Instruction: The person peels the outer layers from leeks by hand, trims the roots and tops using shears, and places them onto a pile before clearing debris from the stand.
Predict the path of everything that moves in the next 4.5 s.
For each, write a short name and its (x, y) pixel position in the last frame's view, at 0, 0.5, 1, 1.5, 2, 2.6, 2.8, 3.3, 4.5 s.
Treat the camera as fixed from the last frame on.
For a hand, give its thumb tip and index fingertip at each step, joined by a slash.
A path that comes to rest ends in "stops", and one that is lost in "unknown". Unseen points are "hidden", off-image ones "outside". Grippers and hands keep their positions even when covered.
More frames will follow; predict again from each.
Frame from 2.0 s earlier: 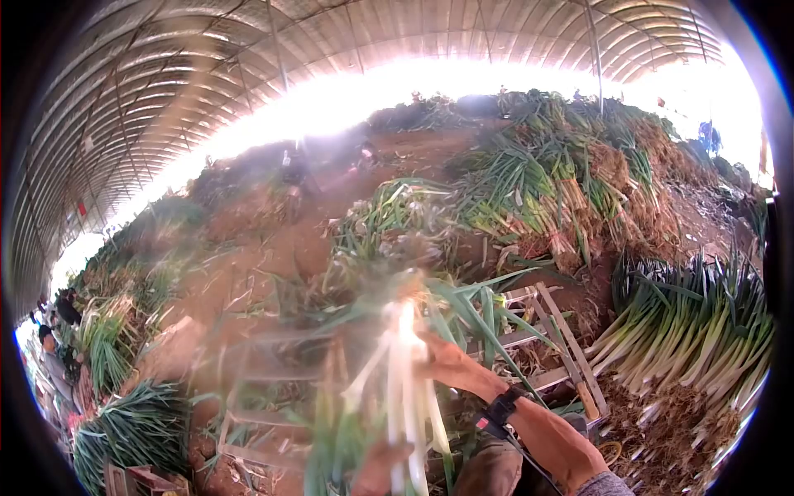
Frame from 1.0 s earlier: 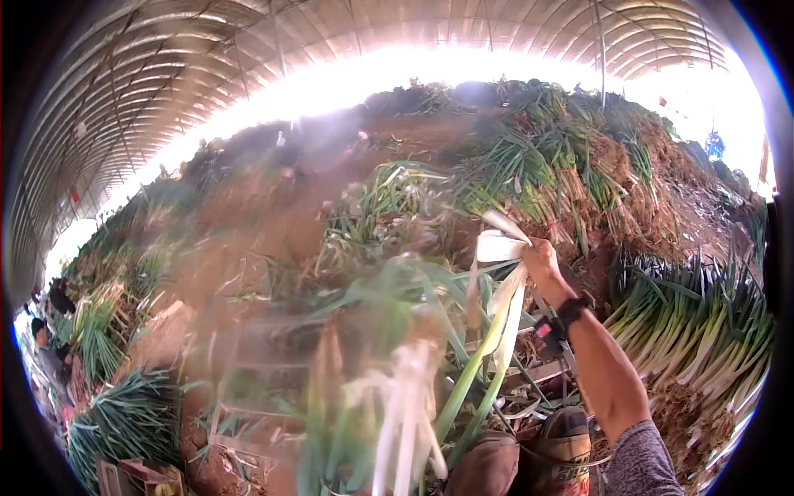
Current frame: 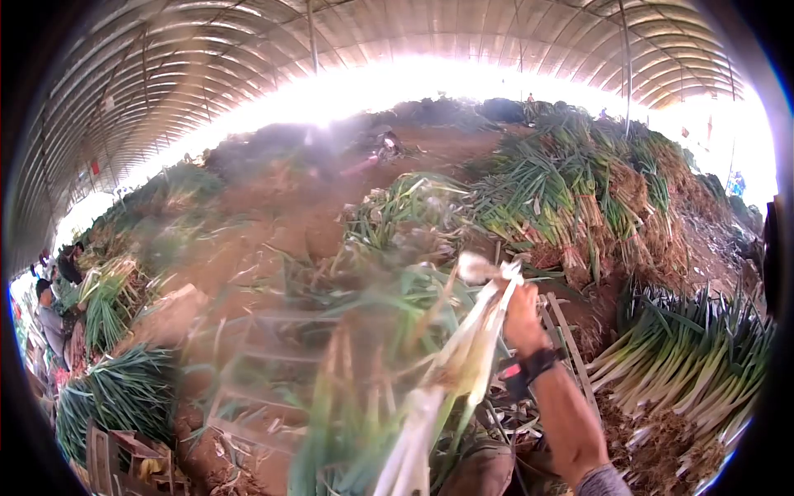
bunch of white-stemmed leeks: (341, 430) (315, 429) (348, 426) (380, 439) (421, 440) (386, 425) (379, 424) (436, 426) (457, 436)
handful of outer leek leaves: (460, 359) (421, 380) hidden hidden hidden hidden hidden hidden hidden
thin strip of leek skin: hidden hidden hidden (460, 373) (455, 428) (455, 428) (455, 428) hidden hidden

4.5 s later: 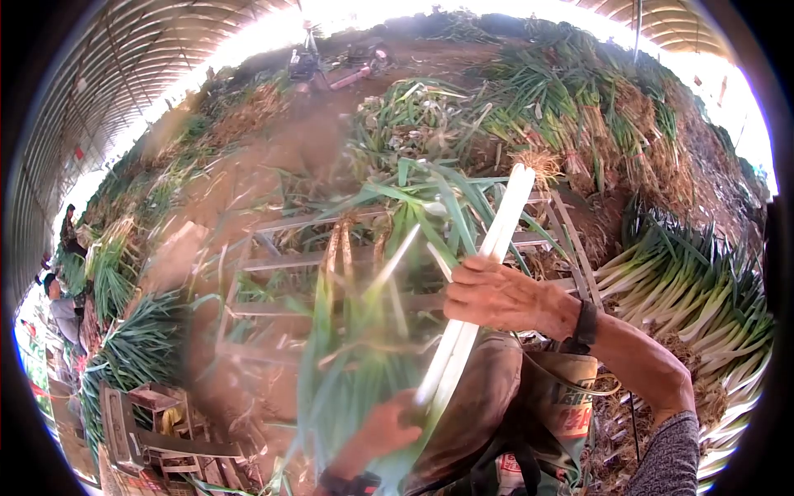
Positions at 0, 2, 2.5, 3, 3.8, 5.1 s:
dark shears with hose: hidden hidden hidden hidden (484, 288) (434, 350)

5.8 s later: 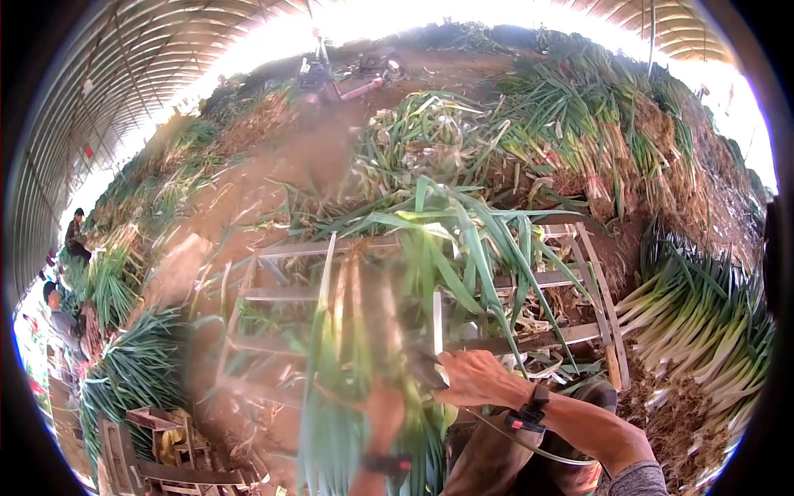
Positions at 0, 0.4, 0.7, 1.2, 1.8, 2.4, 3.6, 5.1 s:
dark shears with hose: (424, 370) (414, 344) (405, 331) (464, 402) (481, 415) (452, 415) (423, 371) (444, 437)
pair of leeks: (388, 347) (389, 338) (392, 335) (399, 332) (415, 349) (454, 340) stops
left hand: (391, 391)/(385, 378) (396, 390)/(392, 380) (407, 383)/(396, 376) (414, 371)/(395, 365) (428, 394)/(414, 384) (376, 369)/(361, 364) (411, 400)/(393, 386) (390, 403)/(382, 392)
right hand: (439, 395)/(450, 364) (426, 369)/(441, 349) (416, 353)/(428, 331) (487, 430)/(489, 393) (497, 448)/(504, 408) (473, 448)/(478, 409) (431, 399)/(449, 370) (464, 464)/(467, 431)

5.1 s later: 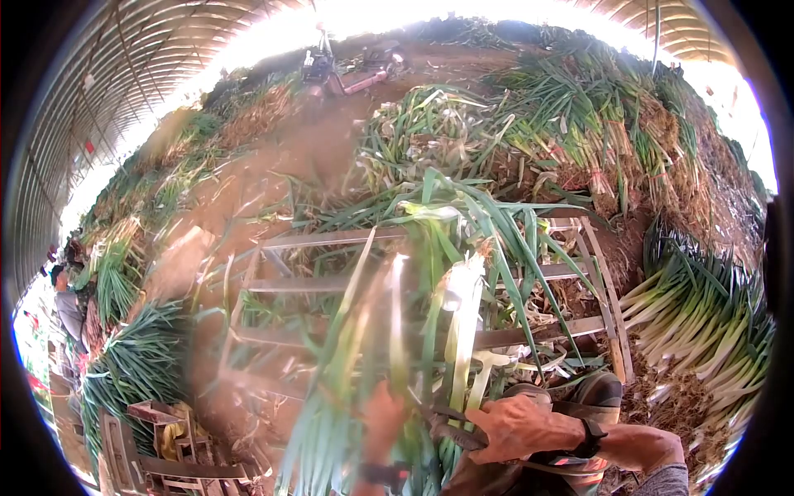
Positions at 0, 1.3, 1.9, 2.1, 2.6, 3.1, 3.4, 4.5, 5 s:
dark shears with hose: (454, 428) (420, 375) (396, 428) (398, 424) (402, 426) (404, 381) (401, 349) (422, 372) (416, 344)
bunch of leafy leeks: (357, 341) (357, 341) (336, 353) (339, 353) (352, 348) (360, 347) (359, 338) (358, 336) (364, 336)
left hand: (397, 395)/(388, 383) (305, 361)/(299, 346) (333, 402)/(324, 386) (340, 401)/(329, 388) (367, 398)/(351, 384) (368, 394)/(355, 385) (369, 393)/(354, 382) (366, 378)/(354, 369) (371, 385)/(364, 379)
right hand: (474, 455)/(477, 421) (434, 406)/(448, 383) (414, 454)/(424, 426) (415, 451)/(426, 424) (420, 456)/(429, 428) (410, 407)/(430, 377) (411, 375)/(430, 359) (435, 404)/(448, 377) (424, 376)/(438, 351)

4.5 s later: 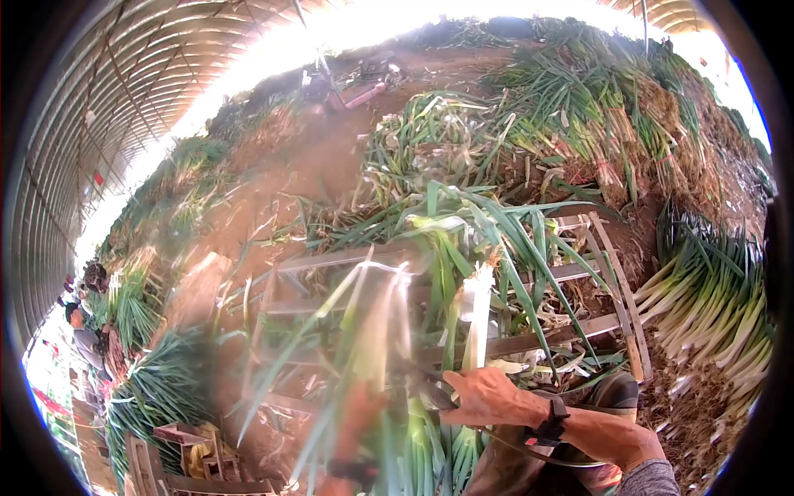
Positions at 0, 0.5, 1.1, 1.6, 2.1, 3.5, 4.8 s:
dark shears with hose: (431, 387) (424, 360) (445, 403) (450, 456) (440, 427) (435, 427) (429, 437)
bunch of leafy leeks: (371, 353) (376, 353) (387, 365) (378, 372) (391, 370) (398, 361) (388, 373)
left hand: (383, 392)/(371, 384) (387, 399)/(381, 393) (410, 413)/(393, 400) (382, 428)/(380, 413) (411, 427)/(411, 416) (339, 362)/(341, 355) (376, 409)/(358, 399)
right hand: (444, 417)/(458, 390) (433, 390)/(447, 365) (462, 431)/(466, 397) (478, 479)/(474, 448) (463, 454)/(467, 423) (461, 450)/(456, 413) (450, 464)/(450, 433)

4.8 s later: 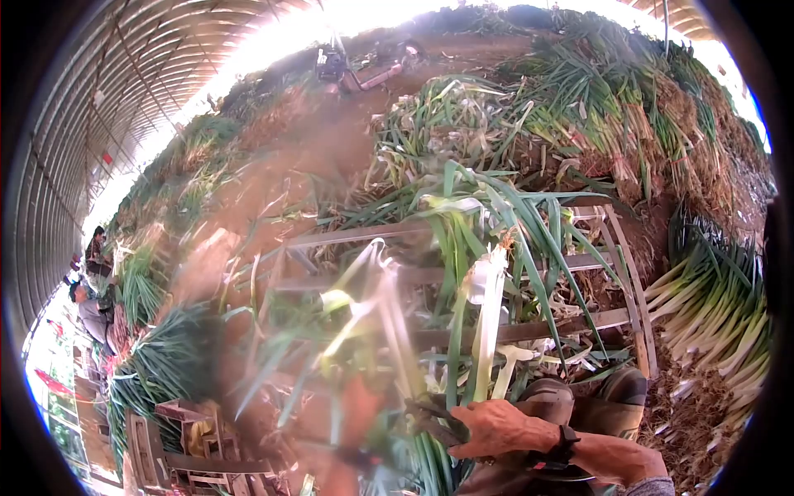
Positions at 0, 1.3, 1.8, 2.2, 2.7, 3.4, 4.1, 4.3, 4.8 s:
dark shears with hose: (437, 422) (405, 412) (398, 392) (396, 365) (435, 383) (410, 349) (553, 341) (566, 362) (566, 362)
bunch of leafy leeks: (397, 353) (385, 355) (383, 347) (377, 345) (385, 347) (376, 334) (368, 340) (397, 337) (428, 347)
left hand: (383, 390)/(365, 379) (369, 381)/(350, 370) (376, 380)/(358, 370) (374, 375)/(362, 375) (403, 365)/(378, 355) (401, 366)/(385, 349) (387, 389)/(376, 377) (416, 401)/(403, 385) (419, 396)/(419, 384)
right hand: (457, 451)/(459, 418) (421, 435)/(426, 412) (413, 424)/(413, 391) (409, 390)/(408, 361) (443, 411)/(460, 379) (425, 382)/(428, 357) (554, 366)/(570, 331) (460, 395)/(465, 375) (438, 372)/(443, 369)

